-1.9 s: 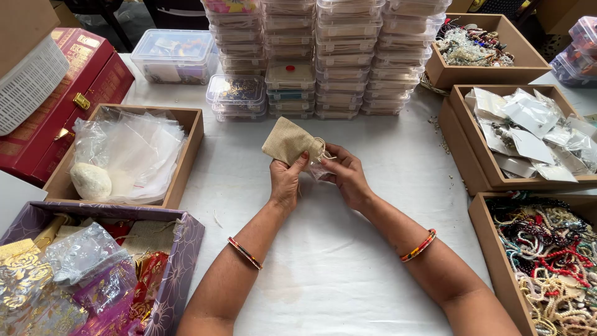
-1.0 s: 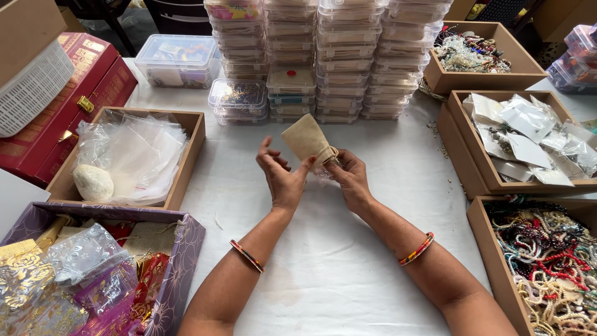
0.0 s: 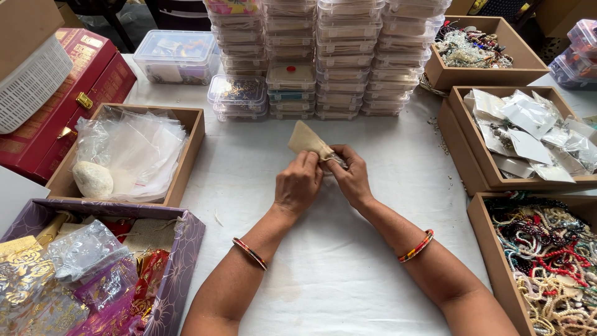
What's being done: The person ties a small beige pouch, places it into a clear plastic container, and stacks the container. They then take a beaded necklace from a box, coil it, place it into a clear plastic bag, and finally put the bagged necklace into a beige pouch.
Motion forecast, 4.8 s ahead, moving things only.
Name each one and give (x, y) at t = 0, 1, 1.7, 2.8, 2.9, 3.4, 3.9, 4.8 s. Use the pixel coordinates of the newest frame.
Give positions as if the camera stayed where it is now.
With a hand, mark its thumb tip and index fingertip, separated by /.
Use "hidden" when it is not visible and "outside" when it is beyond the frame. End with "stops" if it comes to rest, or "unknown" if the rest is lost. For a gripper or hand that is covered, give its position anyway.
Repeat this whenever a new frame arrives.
small beige drawstring pouch: (309, 142) (319, 150) (322, 147) (315, 151) (317, 150) (315, 151) (319, 152) (317, 159)
left hand: (320, 165)/(314, 158) (312, 167)/(307, 162) (319, 170)/(317, 164) (305, 160)/(303, 151) (306, 163)/(304, 149) (312, 171)/(311, 150) (312, 173)/(315, 152) (309, 168)/(315, 146)
right hand: (327, 158)/(327, 150) (325, 183)/(319, 161) (327, 171)/(330, 156) (322, 172)/(319, 151) (318, 170)/(318, 152) (325, 162)/(326, 154) (324, 176)/(323, 156) (317, 171)/(314, 166)

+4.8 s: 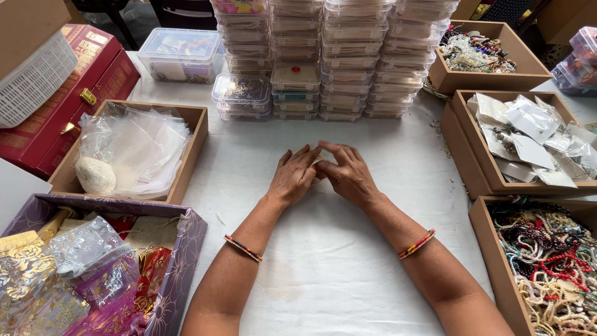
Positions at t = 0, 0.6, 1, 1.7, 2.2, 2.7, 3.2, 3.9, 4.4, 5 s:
left hand: (312, 168)/(318, 146) (316, 194)/(325, 156) (335, 203)/(330, 156) (310, 174)/(306, 143) (293, 159)/(298, 160) (288, 158)/(292, 162) (306, 182)/(300, 168) (318, 174)/(316, 168) stops
right hand: (320, 172)/(317, 166) (321, 176)/(320, 179) (333, 167)/(328, 166) (330, 171)/(330, 157) (338, 172)/(337, 164) (341, 162)/(337, 164) (330, 169)/(326, 167) (325, 182)/(322, 171) (331, 179)/(325, 167) (325, 173)/(325, 170)

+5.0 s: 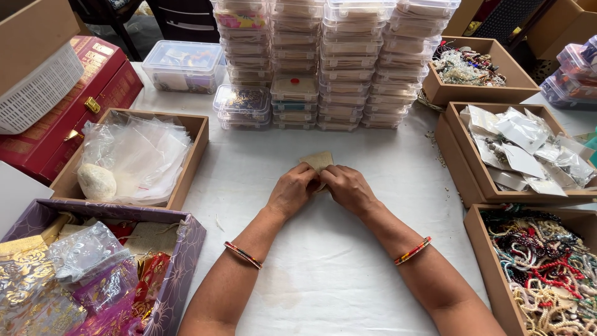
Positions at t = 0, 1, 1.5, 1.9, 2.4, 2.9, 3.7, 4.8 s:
left hand: (314, 183)/(315, 179) (328, 198)/(325, 171) (321, 187)/(320, 169) (325, 181)/(319, 156) (325, 182)/(312, 144) (317, 176)/(314, 167) (316, 173)/(315, 171) (316, 174)/(312, 163)
right hand: (324, 183)/(324, 180) (329, 184)/(328, 172) (327, 177)/(328, 172) (330, 170)/(329, 168) (337, 164)/(335, 159) (329, 172)/(326, 172) (320, 179)/(322, 172) (321, 178)/(319, 167)

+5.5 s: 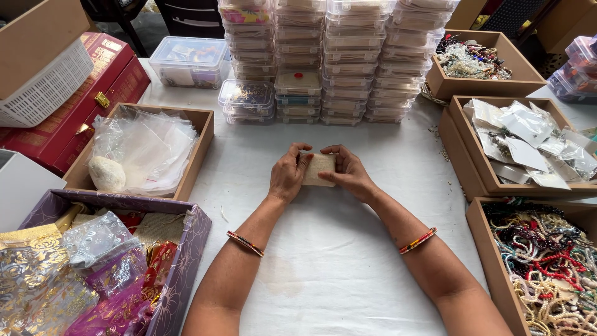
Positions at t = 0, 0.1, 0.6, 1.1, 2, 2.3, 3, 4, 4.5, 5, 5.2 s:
small beige drawstring pouch: (319, 170) (319, 169) (317, 166) (318, 159) (318, 165) (318, 163) (312, 158) (315, 169) (313, 165) (314, 173) (314, 175)
left hand: (311, 154)/(309, 149) (311, 154)/(309, 149) (310, 153)/(306, 156) (311, 144)/(305, 156) (304, 142)/(299, 134) (310, 143)/(305, 131) (317, 116)/(299, 106) (218, 142)/(176, 134) (136, 198)/(9, 200) outside outside
right hand: (320, 172)/(322, 153) (320, 170)/(322, 152) (323, 162)/(322, 151) (322, 155)/(321, 145) (320, 156)/(321, 142) (319, 160)/(318, 136) (320, 166)/(315, 150) (320, 164)/(317, 151) (321, 174)/(315, 159) stops

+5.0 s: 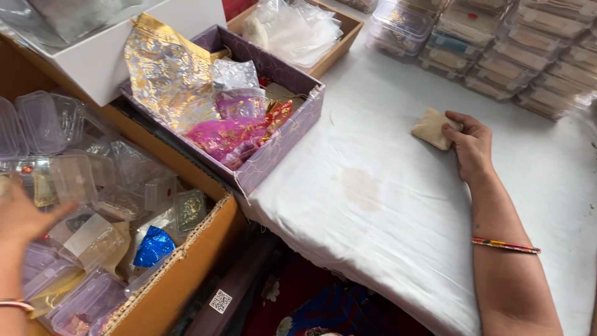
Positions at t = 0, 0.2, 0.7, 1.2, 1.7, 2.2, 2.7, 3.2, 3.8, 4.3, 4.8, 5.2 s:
small beige drawstring pouch: (435, 129) (435, 130) (440, 128) (437, 124) (456, 120) (439, 87) (424, 114) (418, 125) (419, 125) (416, 127) (427, 112) (423, 108)
clear plastic hinged container: (74, 177) (82, 175) (93, 165) (232, 129) (418, 80) (414, 100) (426, 111) (422, 122) (422, 123) (416, 127) (429, 112) (423, 108)
left hand: (64, 195)/(17, 183) (121, 195)/(72, 172) (113, 179)/(62, 161) unknown
right hand: (443, 124)/(447, 112) (445, 125)/(447, 113) (446, 125)/(448, 112) (447, 121)/(452, 108) (463, 117)/(474, 107) (450, 106)/(449, 93) (427, 120)/(437, 107) (427, 117)/(427, 120) (419, 122)/(451, 105) (449, 111)/(431, 119) (425, 126)/(446, 94) (426, 122)/(438, 97)

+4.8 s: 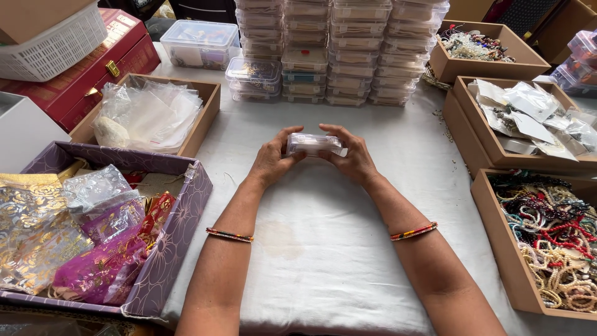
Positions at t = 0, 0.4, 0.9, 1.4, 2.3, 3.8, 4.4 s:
small beige drawstring pouch: (313, 145) (308, 143) (309, 77) hidden hidden hidden hidden
clear plastic hinged container: (314, 145) (308, 143) (306, 77) (303, 52) (304, 53) (304, 59) (304, 59)
left hand: (309, 157)/(304, 131) (306, 154)/(301, 124) (296, 151)/(291, 142) (300, 149)/(295, 147) (299, 148)/(295, 146) (279, 149)/(276, 146) (282, 154)/(279, 151)
right hand: (317, 157)/(320, 126) (317, 154)/(315, 131) (329, 81)/(323, 64) (315, 53)/(301, 39) (319, 60)/(305, 45) (596, 263)/outside outside

